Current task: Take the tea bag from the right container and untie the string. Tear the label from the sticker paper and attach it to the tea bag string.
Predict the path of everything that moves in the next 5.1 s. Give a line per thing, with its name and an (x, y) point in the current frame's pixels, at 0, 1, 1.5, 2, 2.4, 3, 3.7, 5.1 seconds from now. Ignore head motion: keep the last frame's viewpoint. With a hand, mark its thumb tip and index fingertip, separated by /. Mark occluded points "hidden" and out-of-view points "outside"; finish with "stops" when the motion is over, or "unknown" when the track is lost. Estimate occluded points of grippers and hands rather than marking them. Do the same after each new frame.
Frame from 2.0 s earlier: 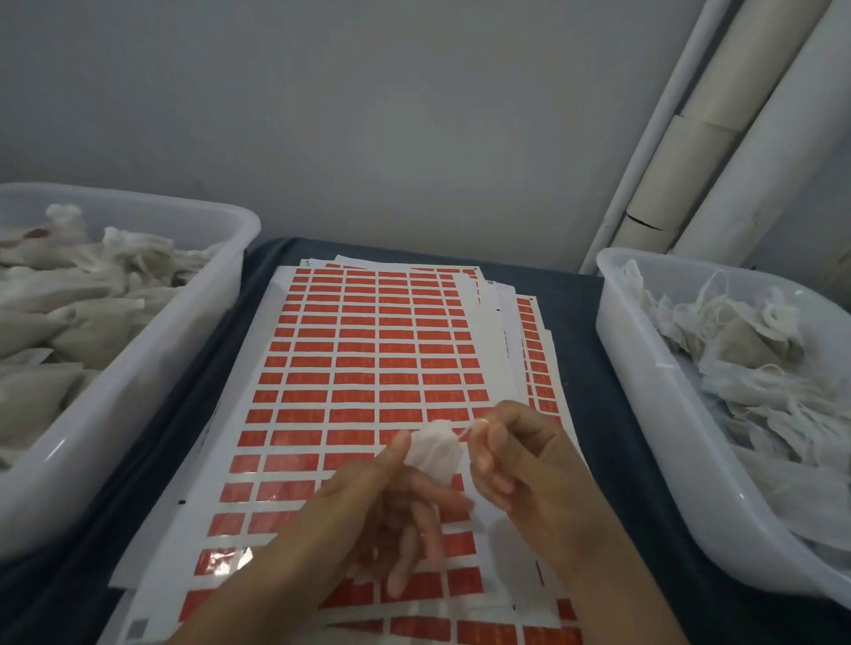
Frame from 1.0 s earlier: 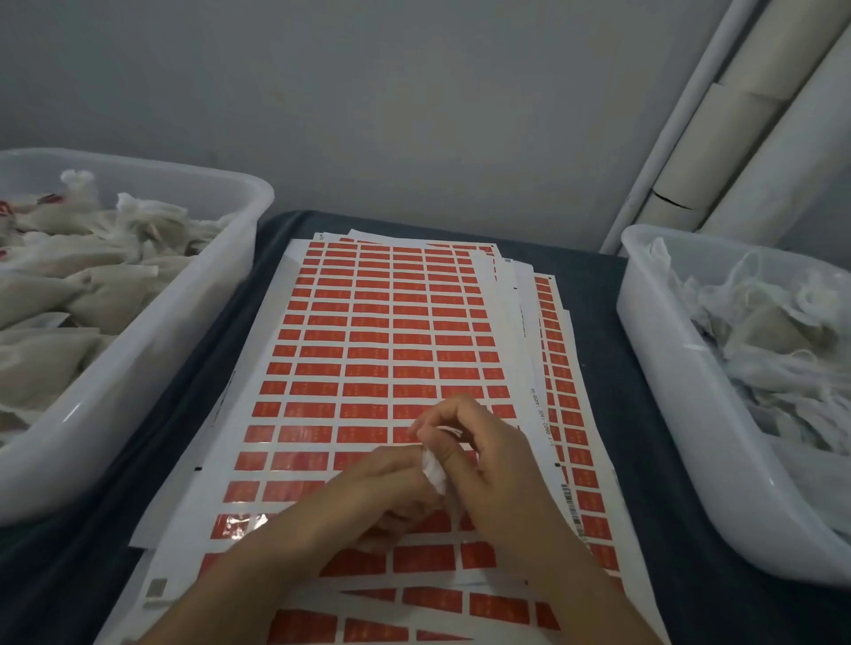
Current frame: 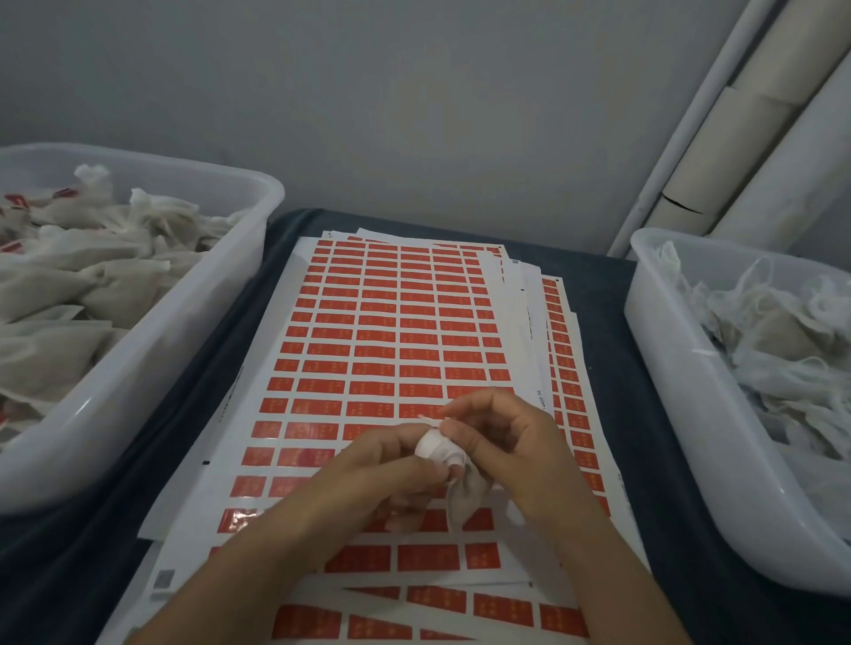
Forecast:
white tea bag with string: (457, 481) (466, 464) (465, 441) (474, 451) (382, 450) (369, 438) (358, 429) hidden
left hand: (458, 464)/(479, 468) (432, 428)/(421, 406) (435, 400)/(428, 407) (368, 376)/(385, 404) (326, 330)/(349, 367) (445, 415)/(455, 373) (488, 386)/(484, 347) (480, 426)/(484, 403)
right hand: (442, 427)/(437, 413) (448, 426)/(434, 425) (455, 407)/(435, 411) (468, 423)/(452, 369) (487, 396)/(472, 394) (498, 414)/(504, 391) (502, 403)/(507, 382) (491, 397)/(477, 434)

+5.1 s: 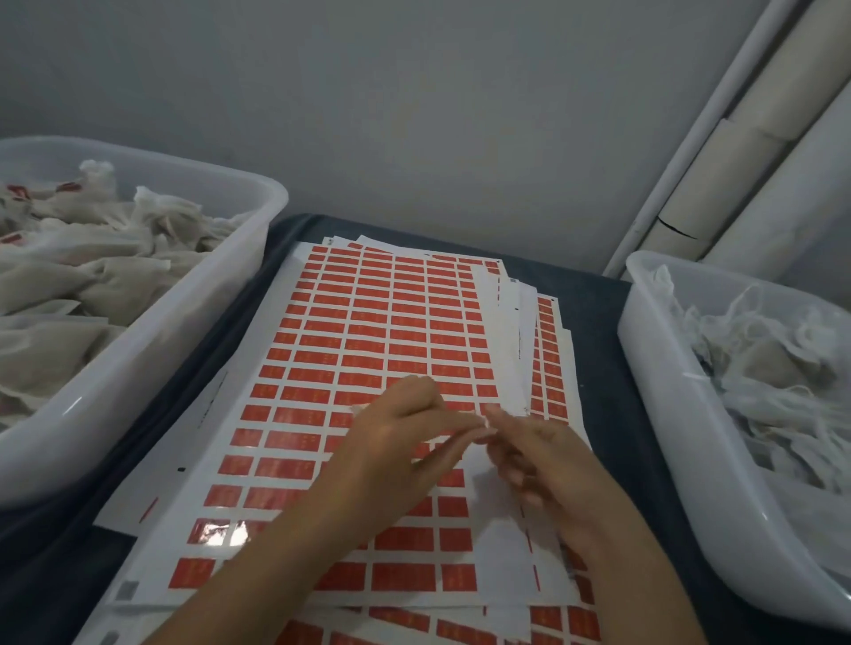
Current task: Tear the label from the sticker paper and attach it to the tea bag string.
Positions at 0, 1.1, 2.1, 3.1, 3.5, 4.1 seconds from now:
red label sticker: hidden (498, 348) (471, 431) (469, 430) (459, 406) (470, 413)
left hand: (472, 439)/(476, 416) (474, 424)/(474, 426) (458, 417)/(467, 428) (468, 419)/(471, 427) (455, 396)/(454, 418) (467, 409)/(467, 418)
right hand: (484, 410)/(468, 447) (483, 413)/(502, 356) (477, 424)/(467, 413) (474, 424)/(472, 417) (499, 401)/(482, 374) (488, 414)/(478, 407)

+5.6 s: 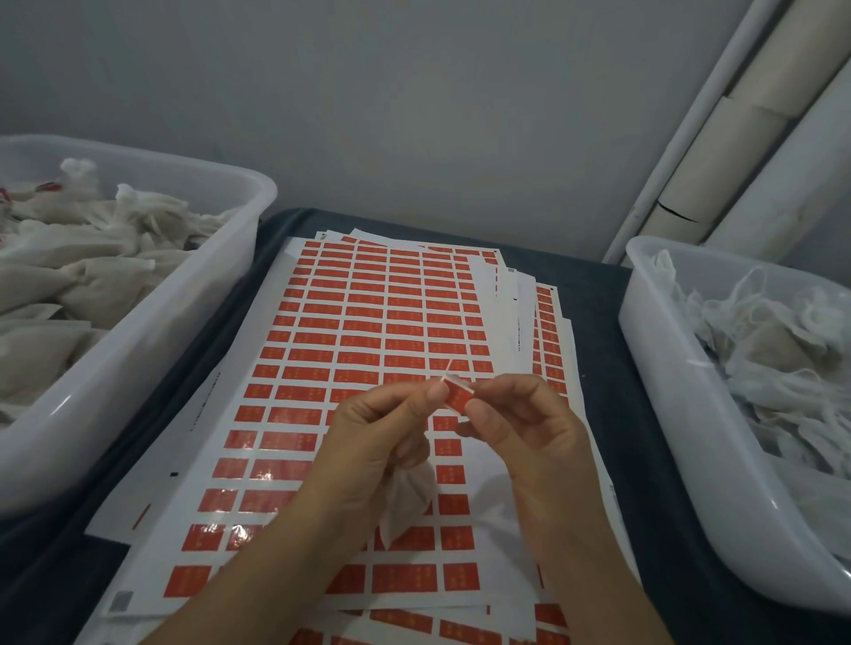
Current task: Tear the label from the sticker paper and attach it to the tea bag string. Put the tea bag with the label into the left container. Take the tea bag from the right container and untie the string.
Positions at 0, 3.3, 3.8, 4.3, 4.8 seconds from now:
white tea bag with string: (407, 497) (70, 300) stops
white tea bag with string: hidden (807, 450) (425, 468) (418, 443) (426, 456)
red label sticker: (457, 395) hidden outside stops
left hand: (444, 395)/(463, 391) (534, 569)/(561, 433) (447, 420)/(452, 411) (418, 403)/(426, 388) (472, 449)/(466, 415)
right hand: (474, 412)/(475, 389) (770, 389)/(728, 404) (469, 415)/(460, 425) (464, 463)/(460, 470) (473, 439)/(458, 439)

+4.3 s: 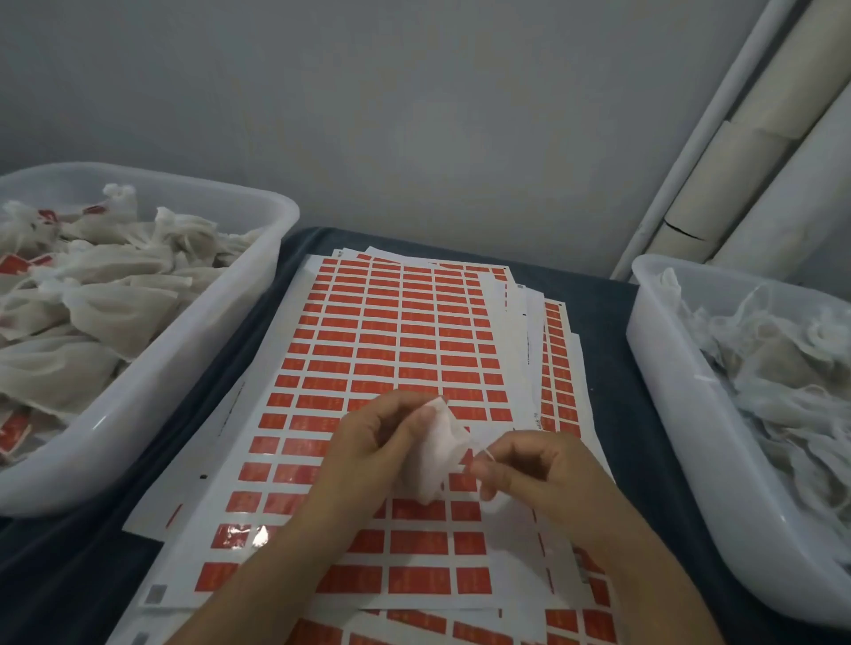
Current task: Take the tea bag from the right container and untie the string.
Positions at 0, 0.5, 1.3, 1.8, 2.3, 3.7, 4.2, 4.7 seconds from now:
white tea bag with string: (433, 450) (441, 461) (459, 436) (421, 423) (466, 485) (460, 468) (474, 452) (471, 467)
left hand: (433, 411)/(440, 397) (485, 455)/(478, 424) (443, 408)/(501, 465) (432, 407)/(426, 466) (491, 477)/(482, 499) (442, 437)/(441, 398) (498, 480)/(476, 429) (447, 429)/(462, 461)
right hand: (477, 469)/(473, 476) (486, 446)/(471, 445) (510, 434)/(482, 445) (488, 423)/(482, 422) (468, 431)/(457, 424) (461, 453)/(428, 445) (474, 436)/(445, 431) (471, 442)/(449, 421)

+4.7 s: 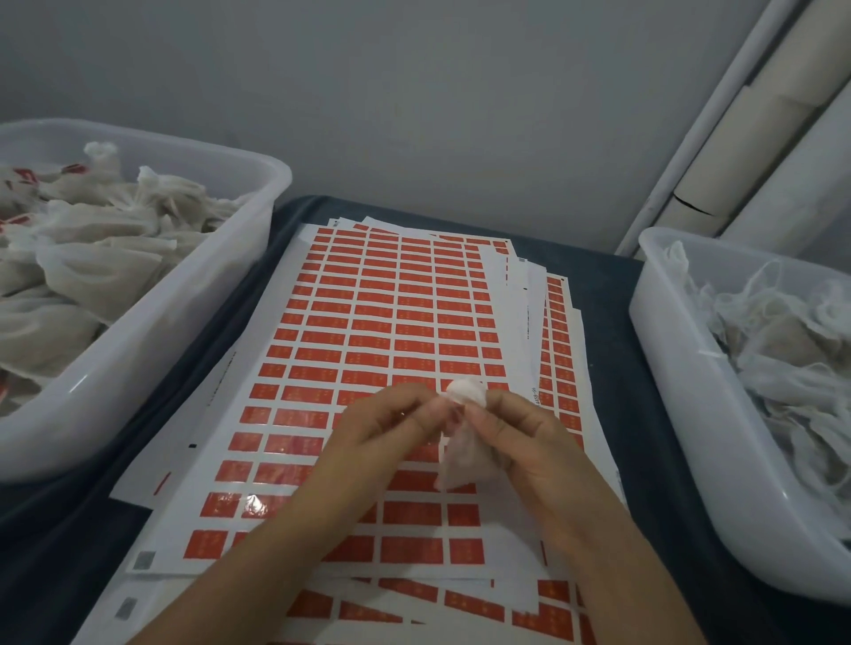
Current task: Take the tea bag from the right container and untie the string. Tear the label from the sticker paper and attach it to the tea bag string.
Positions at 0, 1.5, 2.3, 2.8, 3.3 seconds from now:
white tea bag with string: (465, 439) (358, 436) hidden hidden hidden
sheet of red stickers: (375, 372) (371, 369) (399, 349) stops
red label sticker: (465, 551) (465, 551) (465, 551) (465, 551) (483, 424)
left hand: (441, 400)/(457, 432) (501, 518)/(503, 418) (495, 489)/(487, 405) (491, 448)/(498, 407) (487, 447)/(489, 418)
right hand: (466, 413)/(444, 392) (504, 416)/(494, 411) (513, 404)/(489, 385) (501, 440)/(488, 387) (511, 428)/(488, 413)

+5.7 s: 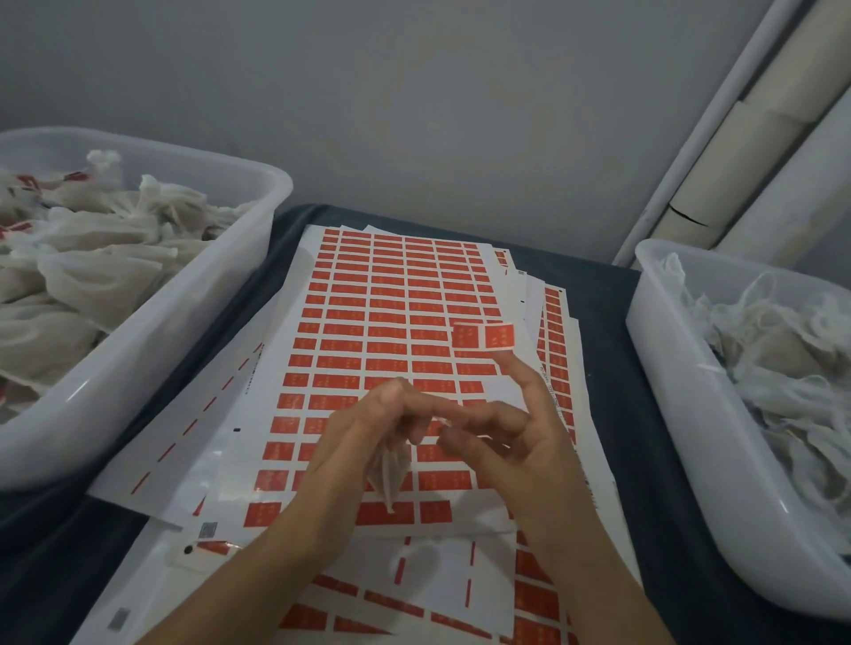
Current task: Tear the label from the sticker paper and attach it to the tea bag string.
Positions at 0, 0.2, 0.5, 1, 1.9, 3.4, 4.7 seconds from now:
white tea bag with string: hidden (387, 459) (382, 428) (388, 435) (380, 432) hidden (393, 503)
red label sticker: hidden (511, 328) (506, 334) (460, 430) (448, 420) (456, 419) (444, 427)

